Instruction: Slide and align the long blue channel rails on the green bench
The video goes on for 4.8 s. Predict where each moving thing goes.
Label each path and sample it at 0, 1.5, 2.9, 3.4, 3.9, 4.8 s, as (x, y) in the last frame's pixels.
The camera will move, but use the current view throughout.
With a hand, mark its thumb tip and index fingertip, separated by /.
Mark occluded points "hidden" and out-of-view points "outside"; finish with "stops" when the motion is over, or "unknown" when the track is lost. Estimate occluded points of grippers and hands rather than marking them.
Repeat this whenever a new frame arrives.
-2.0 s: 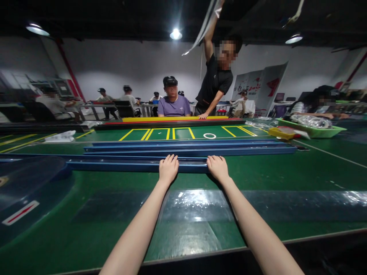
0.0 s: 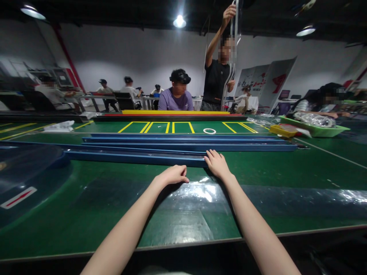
clear plastic film strip: (163, 192) (158, 158) (153, 155) stops
left hand: (188, 182)/(184, 178) (179, 157)/(175, 156) (186, 165)/(183, 155) (175, 159)/(176, 151) (186, 166)/(190, 157) (183, 164)/(184, 156)
right hand: (205, 157)/(206, 152) (221, 152)/(219, 152) (212, 153)/(213, 153) (209, 157)/(211, 157) (206, 157)/(211, 153) (213, 153)/(213, 154)

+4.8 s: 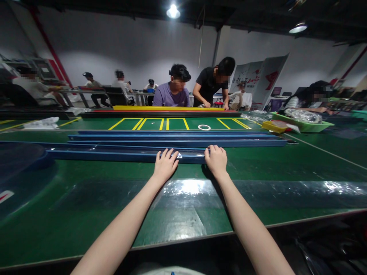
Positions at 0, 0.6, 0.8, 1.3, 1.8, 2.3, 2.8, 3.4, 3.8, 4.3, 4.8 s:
right hand: (207, 149)/(207, 150) (191, 158)/(191, 150) (202, 151)/(202, 151) (191, 158)/(192, 150) (197, 153)/(199, 152) (201, 150)/(202, 150) (192, 158)/(191, 152) (191, 159)/(191, 153) (201, 152)/(204, 155) (196, 154)/(197, 153) (191, 158)/(192, 153)

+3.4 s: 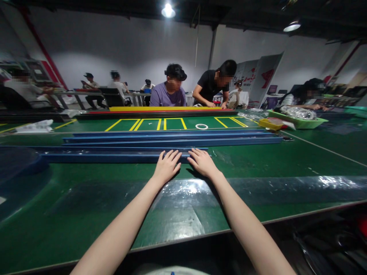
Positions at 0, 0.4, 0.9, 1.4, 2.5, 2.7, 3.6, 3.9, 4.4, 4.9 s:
clear plastic film strip: (141, 154) (140, 154) (139, 154) (137, 154) (137, 154) (133, 154) stops
left hand: (180, 163)/(182, 154) (177, 161)/(179, 155) (177, 161)/(179, 155) (178, 163)/(183, 155) (174, 159)/(175, 155) (178, 160)/(178, 154) (190, 161)/(192, 155) (189, 160)/(190, 154) (184, 157)/(184, 154) (184, 157)/(183, 155)
right hand: (188, 159)/(188, 153) (199, 151)/(201, 155) (194, 154)/(195, 153) (189, 157)/(190, 153) (219, 152)/(218, 154) (213, 154)/(211, 152) (215, 153)/(213, 152) (210, 155)/(208, 153) (207, 160)/(206, 153) (207, 159)/(209, 150)

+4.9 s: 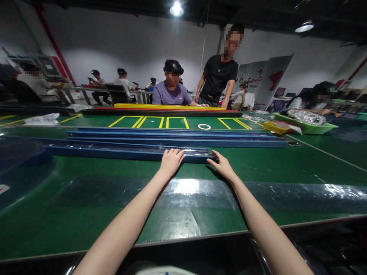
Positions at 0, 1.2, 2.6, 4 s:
right hand: (207, 159)/(210, 150) (206, 162)/(209, 154) (206, 165)/(206, 157) (206, 166)/(206, 158)

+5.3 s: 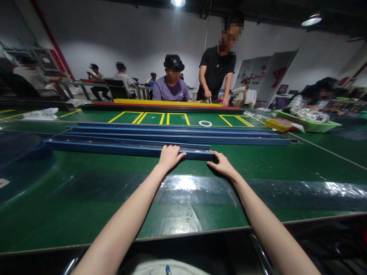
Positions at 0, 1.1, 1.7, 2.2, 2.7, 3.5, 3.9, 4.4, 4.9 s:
long blue channel rail: (133, 147) (134, 149) (134, 148) (135, 149) (136, 148) (141, 150) (144, 151) stops
left hand: (186, 154)/(178, 153) (186, 153)/(179, 154) (184, 154)/(178, 153) (175, 152)/(172, 153) (175, 152)/(171, 153) (182, 155)/(180, 154) (178, 156)/(173, 154) stops
right hand: (208, 163)/(208, 152) (208, 155)/(210, 149) (205, 156)/(203, 154) (205, 156)/(203, 154) (184, 147)/(190, 152) (198, 145)/(199, 152) (210, 145)/(211, 151) (208, 146)/(209, 153) (205, 147)/(208, 154)

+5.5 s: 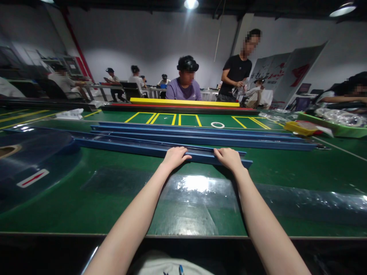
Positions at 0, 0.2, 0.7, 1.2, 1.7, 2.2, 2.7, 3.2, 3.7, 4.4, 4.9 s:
long blue channel rail: (159, 150) (159, 150) (159, 150) (159, 151) (158, 149) (166, 151) (168, 152) (168, 152) (169, 153) (171, 153) (175, 154)
right hand: (214, 150)/(217, 157) (208, 151)/(211, 158) (204, 153)/(206, 157) (203, 151)/(205, 154) (205, 147)/(207, 154) (222, 147)/(223, 155) (226, 148)/(226, 156) (224, 149)/(225, 156) (208, 149)/(210, 156) (215, 148)/(216, 154) (225, 149)/(225, 155)

